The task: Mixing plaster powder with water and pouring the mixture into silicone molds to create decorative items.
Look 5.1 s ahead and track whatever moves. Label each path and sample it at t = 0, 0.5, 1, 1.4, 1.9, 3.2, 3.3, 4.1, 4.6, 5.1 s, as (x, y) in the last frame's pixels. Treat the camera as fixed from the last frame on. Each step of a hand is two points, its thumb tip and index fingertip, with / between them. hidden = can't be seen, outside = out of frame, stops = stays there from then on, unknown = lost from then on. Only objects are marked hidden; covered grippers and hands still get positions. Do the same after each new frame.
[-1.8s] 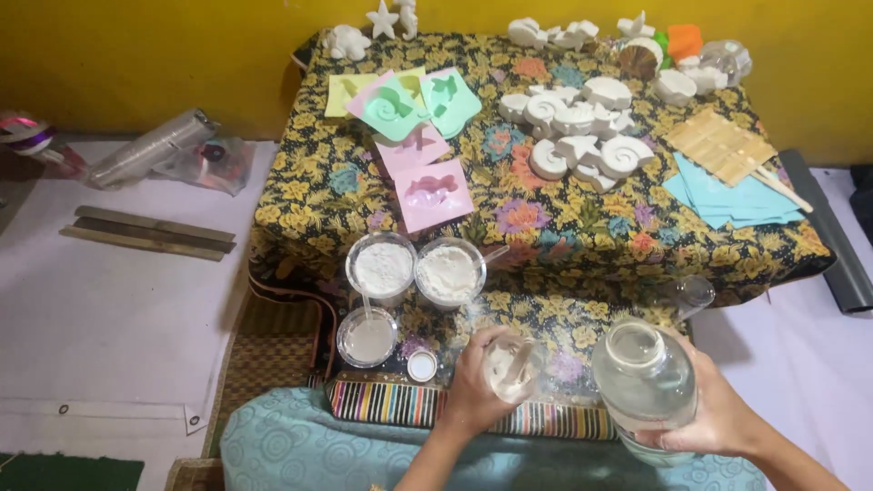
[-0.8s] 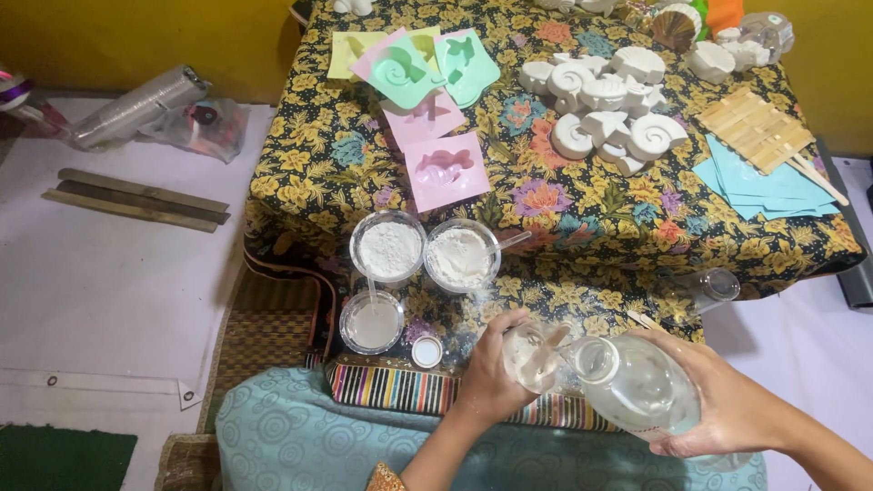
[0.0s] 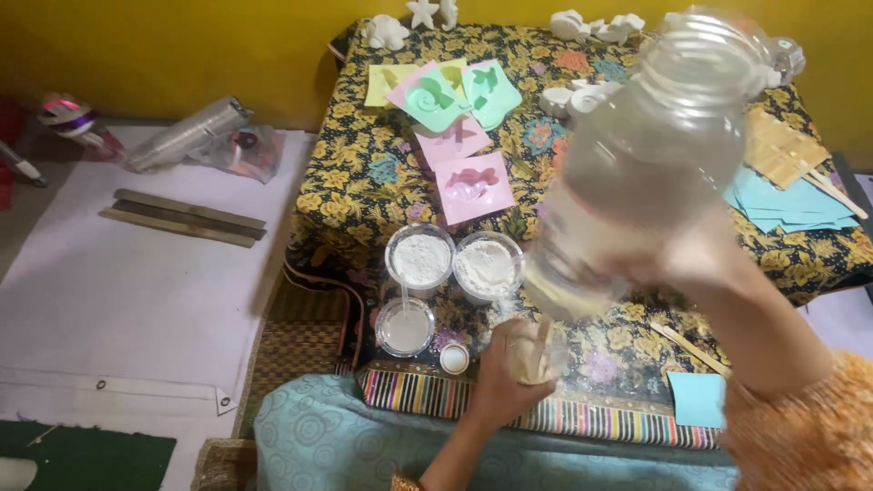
large clear water bottle: (641, 177) (364, 79) (352, 91) (344, 99) stops
clear plastic mixing cup: (535, 355) (526, 360) (526, 364) (528, 354) (548, 365) (555, 371) (554, 372) (550, 373) (554, 372) (543, 371)
wooden stirring stick: (540, 344) (537, 343) (534, 342) (531, 342) (563, 361) (562, 373) (565, 364) (556, 373) (556, 363) (564, 379)
left hand: (552, 380)/(531, 336) (552, 379)/(523, 325) (551, 384)/(509, 328) (551, 371)/(521, 327) (575, 391)/(547, 330) (549, 359)/(555, 330) (576, 381)/(554, 331) (574, 379)/(555, 333) (575, 378)/(555, 331) (567, 387)/(544, 327)
right hand: (580, 259)/(591, 147) (340, 112)/(378, 8) (338, 127)/(359, 26) (423, 198)/(420, 129) (571, 361)/(574, 342) (578, 382)/(566, 382) (588, 372)/(576, 363) (579, 383)/(563, 382) (582, 364)/(572, 365) (592, 389)/(579, 392)

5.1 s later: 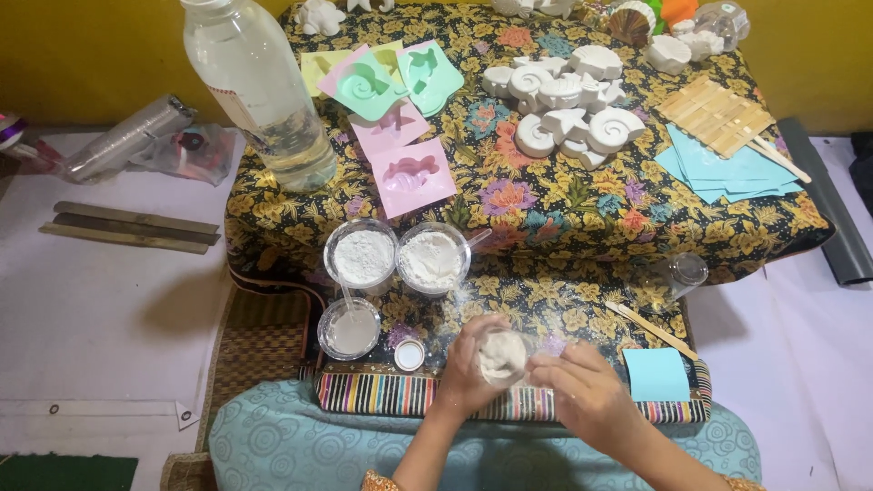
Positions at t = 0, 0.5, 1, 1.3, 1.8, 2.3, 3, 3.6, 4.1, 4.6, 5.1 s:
wooden stirring stick: (518, 366) (504, 357) (516, 348) (502, 343) (508, 370) (517, 357) (513, 367) (510, 364) (519, 358) (524, 361) (514, 345)
right hand: (547, 373)/(532, 377) (529, 364)/(512, 369) (547, 355)/(532, 361) (526, 345)/(510, 353) (531, 368)/(518, 378) (551, 349)/(527, 352) (547, 367)/(524, 370) (533, 366)/(513, 373) (538, 362)/(521, 366) (556, 359)/(538, 363) (554, 342)/(532, 349)

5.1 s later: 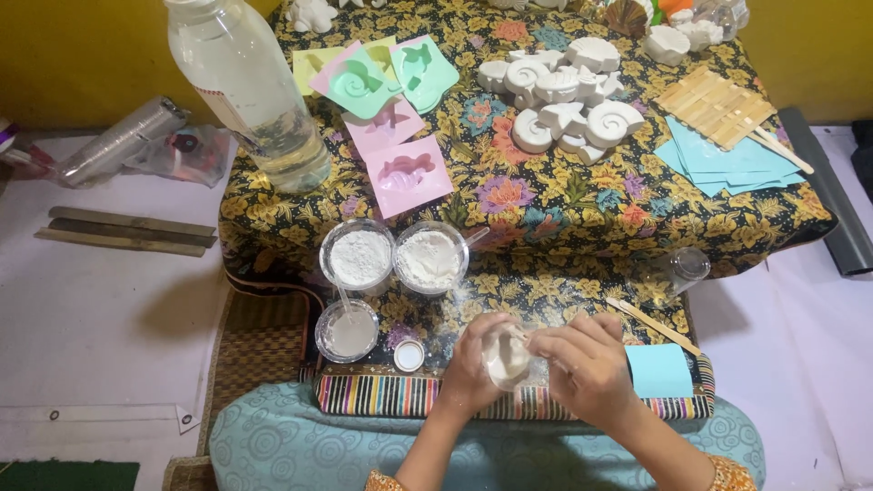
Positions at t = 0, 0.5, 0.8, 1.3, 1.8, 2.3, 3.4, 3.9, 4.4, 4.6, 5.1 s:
left hand: (535, 366)/(505, 314) (537, 362)/(502, 313) (540, 364)/(512, 314) (541, 365)/(513, 316) (537, 367)/(504, 313) (539, 365)/(510, 314) (529, 364)/(494, 308) (525, 361)/(492, 307) (522, 352)/(504, 312) (521, 364)/(491, 310) (520, 359)/(484, 305)
right hand: (551, 342)/(530, 348) (544, 345)/(526, 348) (544, 350)/(531, 354) (542, 366)/(527, 364) (553, 353)/(535, 350) (537, 355)/(525, 355) (541, 353)/(528, 352) (541, 348)/(516, 344) (517, 352)/(499, 355) (547, 360)/(522, 352) (544, 355)/(524, 368)

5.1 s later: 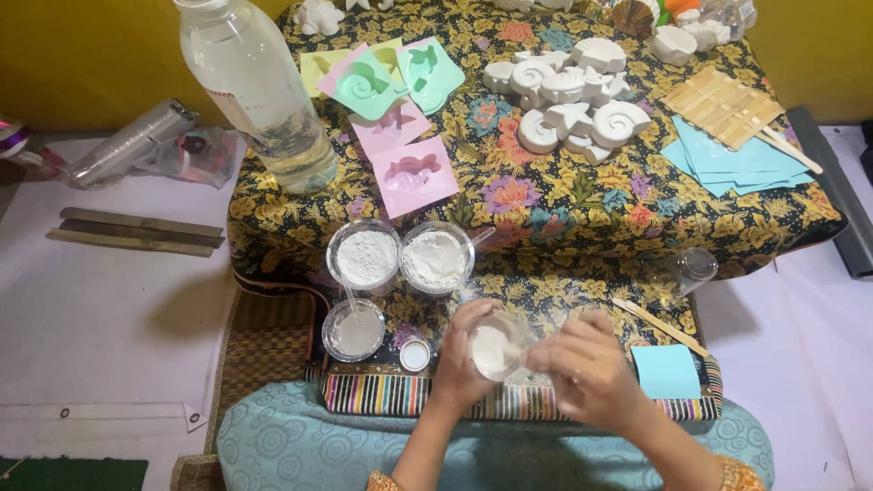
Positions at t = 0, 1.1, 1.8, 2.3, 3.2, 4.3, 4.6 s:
clear plastic spoon: (477, 239) (477, 239) (477, 239) (477, 239) (477, 239) (458, 257) (474, 239)
left hand: (524, 357)/(488, 303) (532, 365)/(496, 307) (526, 362)/(491, 307) (527, 363)/(490, 308) (536, 371)/(500, 310) (504, 362)/(467, 310) (508, 365)/(470, 310)
right hand: (548, 353)/(528, 367) (543, 348)/(523, 346) (553, 358)/(529, 352) (552, 351)/(530, 353) (532, 363)/(517, 355) (467, 230)/(457, 236) (493, 213)/(480, 224)

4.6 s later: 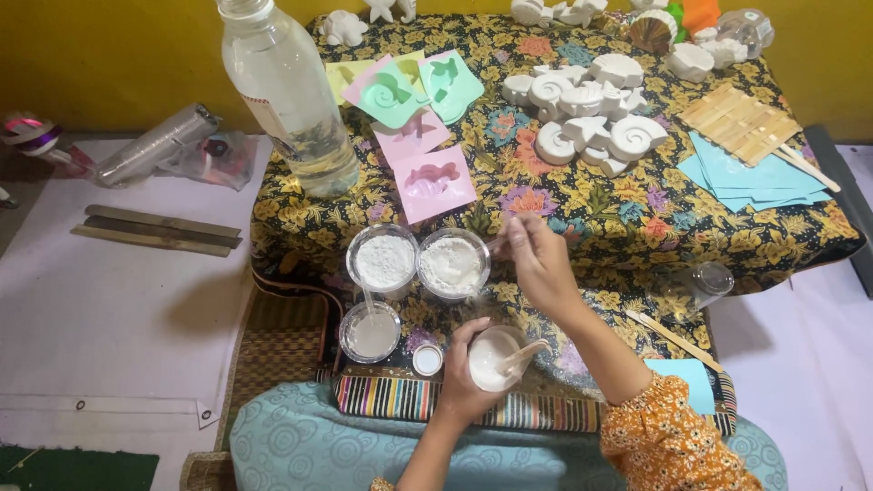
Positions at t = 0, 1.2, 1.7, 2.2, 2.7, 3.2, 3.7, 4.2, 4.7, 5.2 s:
clear plastic mixing cup: (496, 359) (494, 357) (512, 358) (520, 361) (522, 363) (525, 365) (528, 367) (525, 366) (533, 372) (527, 369)
wooden stirring stick: (521, 355) (520, 352) (536, 366) (545, 364) (538, 377) (533, 369) (534, 376) (540, 371) (538, 376) (546, 361)
left hand: (520, 375)/(484, 319) (519, 368)/(483, 317) (539, 381)/(503, 320) (547, 385)/(511, 320) (556, 384)/(515, 319) (550, 387)/(522, 322) (555, 386)/(525, 324) (549, 387)/(522, 324) (557, 390)/(529, 328) (552, 384)/(534, 337)
right hand: (511, 225)/(498, 234) (490, 236)/(483, 226) (545, 378)/(532, 336) (568, 364)/(563, 363) (549, 377)/(547, 375) (545, 374)/(537, 368) (543, 383)/(540, 376) (555, 373)/(548, 361) (548, 378)/(542, 372) (570, 363)/(564, 357)

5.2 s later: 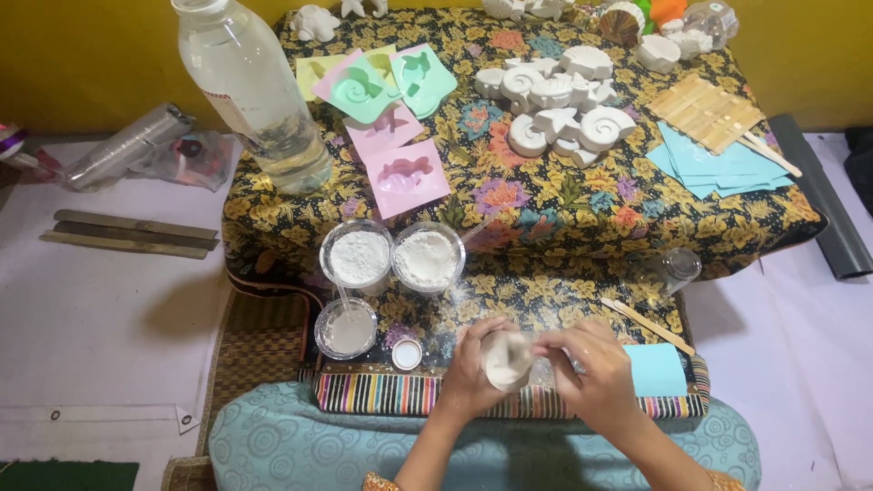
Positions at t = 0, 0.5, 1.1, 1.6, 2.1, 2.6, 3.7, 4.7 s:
wooden stirring stick: (522, 351) (521, 371) (523, 364) (518, 373) (511, 371) (515, 349) (511, 339) (512, 356)
left hand: (531, 373)/(512, 327) (536, 378)/(504, 317) (533, 380)/(504, 316) (537, 379)/(486, 308) (535, 368)/(480, 305) (532, 365)/(486, 305) (534, 371)/(494, 306) (526, 363)/(480, 304)
right hand: (546, 351)/(539, 345) (537, 370)/(533, 367) (539, 364)/(530, 359) (532, 376)/(527, 370) (523, 374)/(521, 371) (537, 345)/(531, 349) (525, 339)/(518, 339) (539, 358)/(530, 358)

